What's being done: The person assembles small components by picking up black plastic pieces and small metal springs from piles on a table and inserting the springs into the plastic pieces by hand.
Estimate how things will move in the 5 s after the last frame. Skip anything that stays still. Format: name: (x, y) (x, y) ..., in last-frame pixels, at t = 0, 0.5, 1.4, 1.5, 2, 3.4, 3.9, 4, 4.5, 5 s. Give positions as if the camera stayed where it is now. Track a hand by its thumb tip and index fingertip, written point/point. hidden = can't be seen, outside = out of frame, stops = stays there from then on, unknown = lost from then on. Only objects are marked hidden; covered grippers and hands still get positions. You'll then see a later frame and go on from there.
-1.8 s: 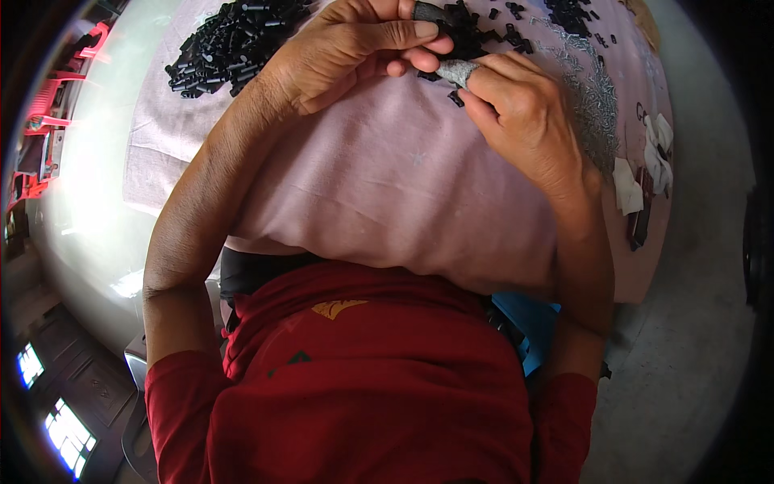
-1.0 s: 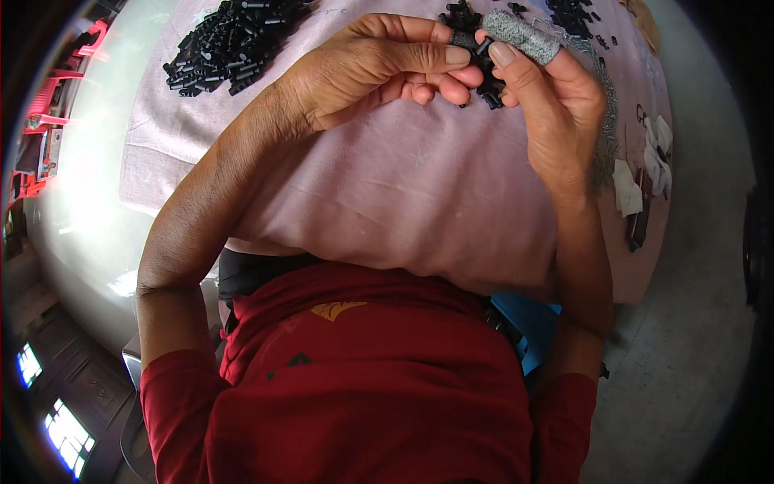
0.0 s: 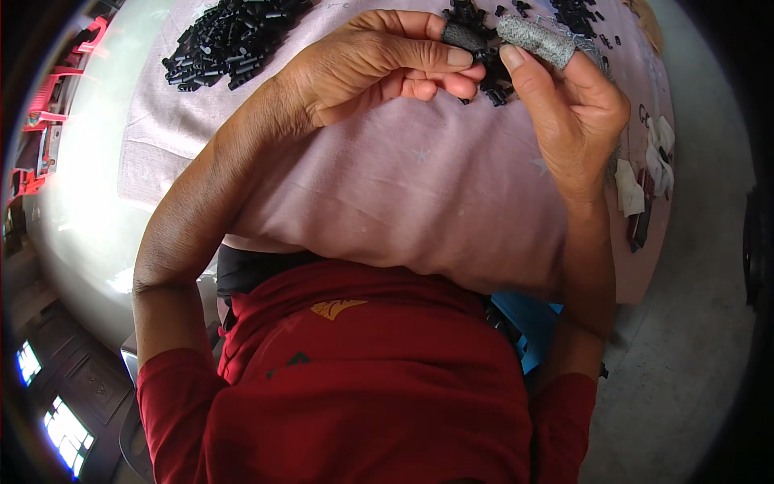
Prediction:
left hand: (456, 54)/(468, 53) (455, 48)/(475, 47) (450, 45)/(461, 48) (449, 42)/(458, 47) (461, 39)/(485, 44) (461, 46)/(480, 57) (462, 55)/(480, 64) (462, 54)/(478, 63) (466, 52)/(478, 63) (456, 19)/(483, 35)
right hand: (515, 57)/(512, 29) (507, 56)/(508, 29) (496, 54)/(497, 31) (492, 53)/(493, 30) (501, 53)/(499, 28) (464, 71)/(484, 19) (464, 75)/(485, 39) (466, 73)/(487, 46) (463, 66)/(484, 56) (488, 51)/(502, 20)

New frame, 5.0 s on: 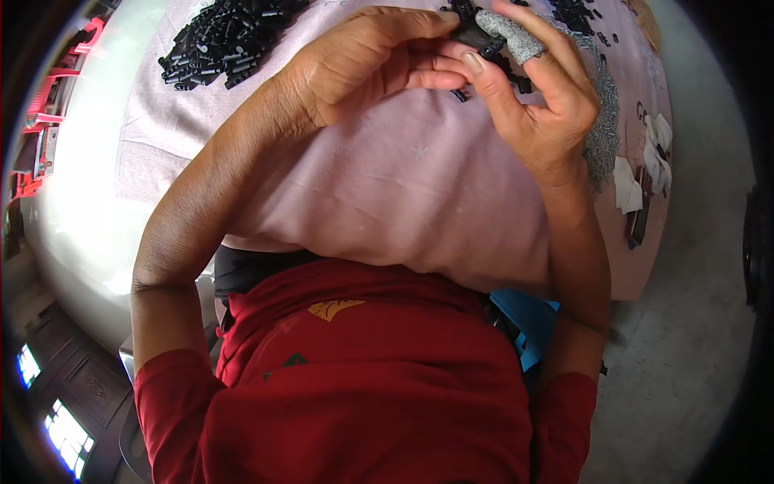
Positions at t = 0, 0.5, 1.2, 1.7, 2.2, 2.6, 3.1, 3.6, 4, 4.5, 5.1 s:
small black plastic housing: hidden hidden hidden hidden hidden hidden (469, 41) (468, 65) (475, 74) (477, 79) (477, 81)
left hand: (452, 14)/(479, 31) (479, 51)/(484, 63) (251, 18)/(247, 3) (384, 41)/(387, 23) (408, 53)/(406, 41) (462, 58)/(461, 39) (468, 44)/(465, 49) (462, 62)/(469, 66) (461, 73)/(467, 68) (458, 82)/(469, 75) (464, 81)/(468, 81)
right hand: (485, 46)/(499, 15) (481, 60)/(487, 31) (465, 80)/(472, 66) (502, 51)/(513, 48) (524, 61)/(543, 70) (532, 54)/(551, 67) (558, 91)/(589, 108) (563, 102)/(589, 110) (569, 101)/(597, 110) (568, 95)/(593, 100) (568, 95)/(592, 104)

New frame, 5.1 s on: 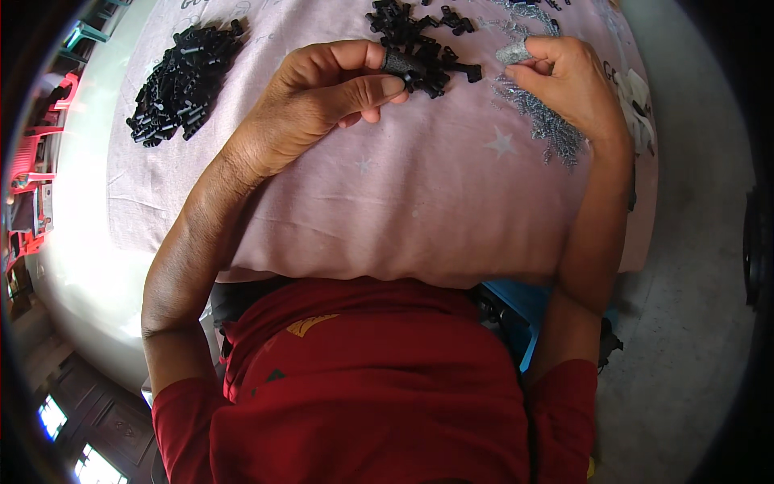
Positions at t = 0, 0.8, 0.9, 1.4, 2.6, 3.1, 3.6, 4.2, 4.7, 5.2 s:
small black plastic housing: (406, 82) (408, 85) (405, 85) (411, 85) (413, 86) (410, 82) (424, 69) (414, 58) (407, 59) (411, 50)
small metal spring: hidden hidden hidden hidden hidden (507, 63) (436, 65) (423, 63) (412, 62) (415, 55)
left hand: (391, 86)/(399, 85) (391, 90)/(402, 86) (395, 92)/(405, 88) (396, 92)/(404, 89) (401, 95)/(408, 91) (401, 92)/(407, 86) (411, 72)/(419, 76) (398, 58)/(411, 60) (392, 50)/(402, 63) (389, 49)/(399, 58)
right hand: (520, 71)/(548, 74) (526, 63)/(533, 71) (529, 60)/(553, 71) (527, 74)/(559, 77) (525, 61)/(532, 69) (513, 64)/(516, 67) (450, 66)/(436, 53) (435, 60)/(419, 47) (477, 46)/(482, 55) (455, 52)/(448, 40)

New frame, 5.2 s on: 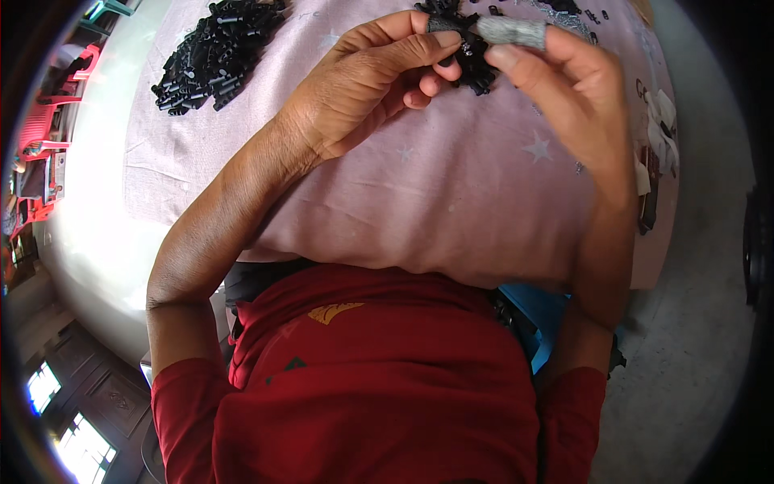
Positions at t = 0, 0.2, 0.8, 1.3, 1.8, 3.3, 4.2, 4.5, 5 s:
small black plastic housing: (464, 44) (454, 37) (461, 43) (462, 48) (472, 53) (465, 67) (427, 12) (432, 18) (440, 26)
small metal spring: (468, 50) (458, 43) hidden hidden hidden (475, 64) hidden hidden hidden
small black plastic insert: hidden hidden hidden hidden hidden hidden hidden (442, 73) (474, 30)
left hand: (443, 39)/(451, 50) (446, 29)/(461, 40) (434, 38)/(443, 46) (440, 38)/(451, 49) (449, 42)/(463, 59) (447, 67)/(463, 52) (411, 3)/(422, 9) (398, 2)/(410, 9) (417, 18)/(434, 24)
right hand: (505, 52)/(497, 39) (477, 58)/(466, 38) (550, 46)/(567, 60) (487, 67)/(487, 34) (492, 53)/(491, 28) (493, 67)/(484, 40) (504, 53)/(501, 35) (459, 83)/(467, 73) (490, 43)/(478, 26)

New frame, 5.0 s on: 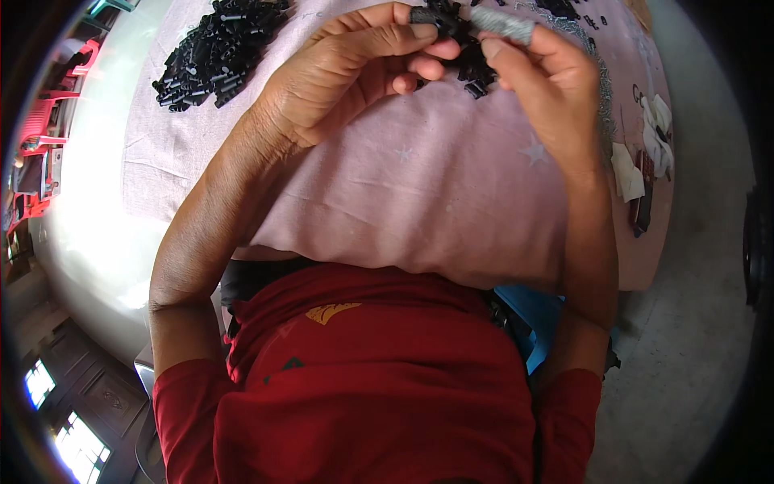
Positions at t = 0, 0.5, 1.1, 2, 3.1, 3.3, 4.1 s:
small black plastic housing: (441, 30) (455, 42) (455, 45) (466, 54) (461, 56) (453, 52) (467, 55)
small black plastic insert: (474, 34) (466, 37) (484, 41) (477, 48) (466, 50) (457, 45) (472, 51)
left hand: (419, 22)/(436, 28) (428, 32)/(456, 40) (432, 39)/(444, 47) (439, 49)/(451, 59) (445, 51)/(460, 55) (441, 64)/(460, 67) (438, 47)/(456, 49)
right hand: (489, 47)/(478, 30) (487, 43)/(479, 17) (509, 37)/(499, 17) (501, 49)/(497, 18) (486, 54)/(484, 22) (482, 49)/(479, 16) (524, 65)/(535, 32)

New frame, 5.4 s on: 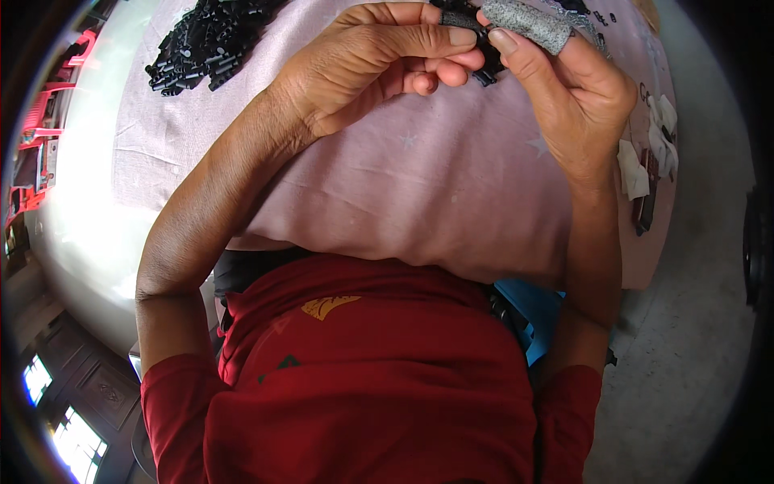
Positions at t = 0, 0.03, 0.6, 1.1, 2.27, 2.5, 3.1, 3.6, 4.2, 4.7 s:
left hand: (453, 29)/(469, 32) (454, 29)/(470, 33) (465, 48)/(489, 44) (455, 21)/(484, 38) (446, 28)/(477, 44) (448, 24)/(482, 42) (447, 31)/(477, 49) (467, 36)/(484, 51) (190, 39)/(183, 28) (220, 34)/(221, 14)
right hand: (512, 33)/(503, 7) (512, 32)/(505, 6) (471, 52)/outside (473, 55)/outside (470, 51)/(478, 17) (475, 51)/(488, 21) (475, 50)/(486, 33) (474, 52)/(480, 18) unknown

